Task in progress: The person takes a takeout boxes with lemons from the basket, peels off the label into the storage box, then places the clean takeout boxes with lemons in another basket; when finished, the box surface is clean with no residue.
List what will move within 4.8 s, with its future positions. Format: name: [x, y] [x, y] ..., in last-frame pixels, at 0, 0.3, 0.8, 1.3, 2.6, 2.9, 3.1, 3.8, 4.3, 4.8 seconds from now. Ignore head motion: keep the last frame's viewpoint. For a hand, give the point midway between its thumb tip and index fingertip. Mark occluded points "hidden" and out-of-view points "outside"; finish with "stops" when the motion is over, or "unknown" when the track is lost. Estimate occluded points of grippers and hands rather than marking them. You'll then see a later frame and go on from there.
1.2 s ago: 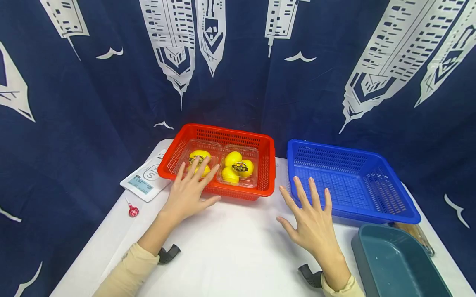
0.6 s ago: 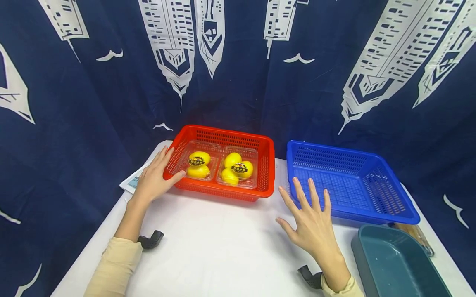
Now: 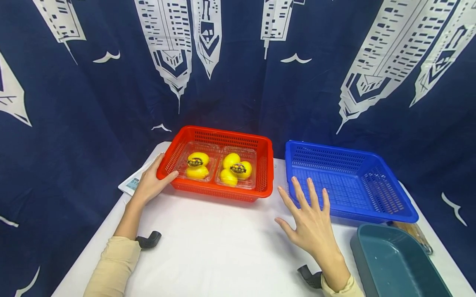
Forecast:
right hand: [282, 204] [283, 203] [278, 200] [267, 178] [252, 160] [249, 161] stops

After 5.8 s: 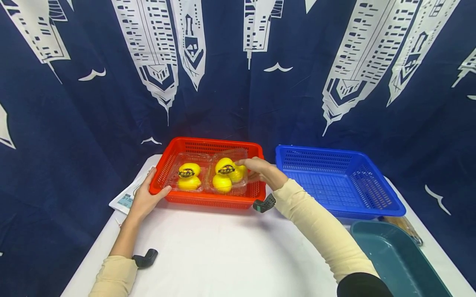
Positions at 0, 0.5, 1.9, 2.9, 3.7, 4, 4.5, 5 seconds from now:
clear plastic box with three lemons: [228, 171] [227, 170] [255, 182] [275, 210] [282, 239] [281, 245] stops
black and yellow sticker label: [227, 169] [227, 167] [257, 180] [277, 212] [284, 243] [284, 249] stops
right hand: [243, 165] [245, 165] [281, 181] [294, 208] [302, 233] [302, 239] [299, 240] [298, 242]

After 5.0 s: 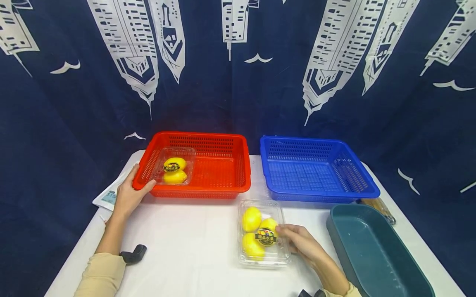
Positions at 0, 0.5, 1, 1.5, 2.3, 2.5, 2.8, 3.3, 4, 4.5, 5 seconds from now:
left hand: [150, 172] [150, 171] [164, 167] [209, 185] [244, 209] [245, 212] [246, 215] [247, 219] stops
right hand: [282, 229] [280, 228] [280, 228] [280, 228] [280, 228] [281, 228] [280, 228] [280, 228] [289, 213] [273, 221] [271, 228]

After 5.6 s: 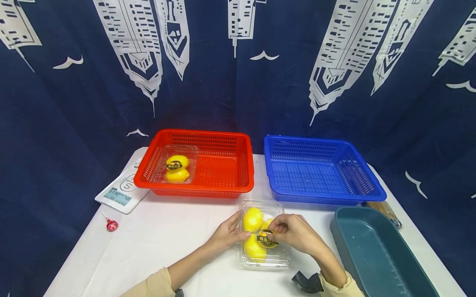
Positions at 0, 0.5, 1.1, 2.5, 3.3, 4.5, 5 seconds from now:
black and yellow sticker label: [267, 239] [267, 239] [268, 238] [268, 238] [269, 239] [300, 225] [336, 220]
right hand: [274, 234] [275, 232] [275, 232] [277, 232] [278, 233] [309, 221] [344, 215]

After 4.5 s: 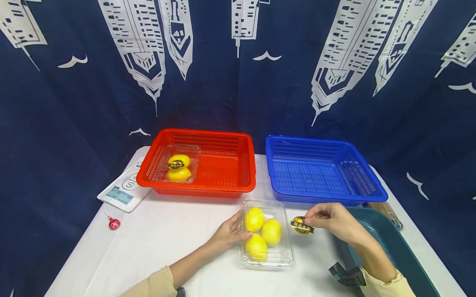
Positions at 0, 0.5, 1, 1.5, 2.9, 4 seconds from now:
black and yellow sticker label: [302, 225] [338, 220] [362, 221] [362, 229] [357, 228] hidden
right hand: [311, 221] [346, 216] [371, 218] [369, 223] [367, 223] [345, 219]

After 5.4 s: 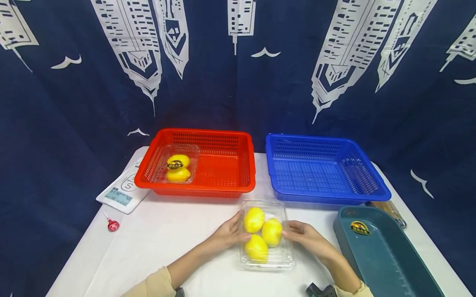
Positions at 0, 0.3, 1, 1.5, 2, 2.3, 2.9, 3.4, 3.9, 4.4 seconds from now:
left hand: [251, 221] [250, 222] [250, 218] [249, 217] [255, 208] [268, 202] [287, 181] [287, 174] unknown

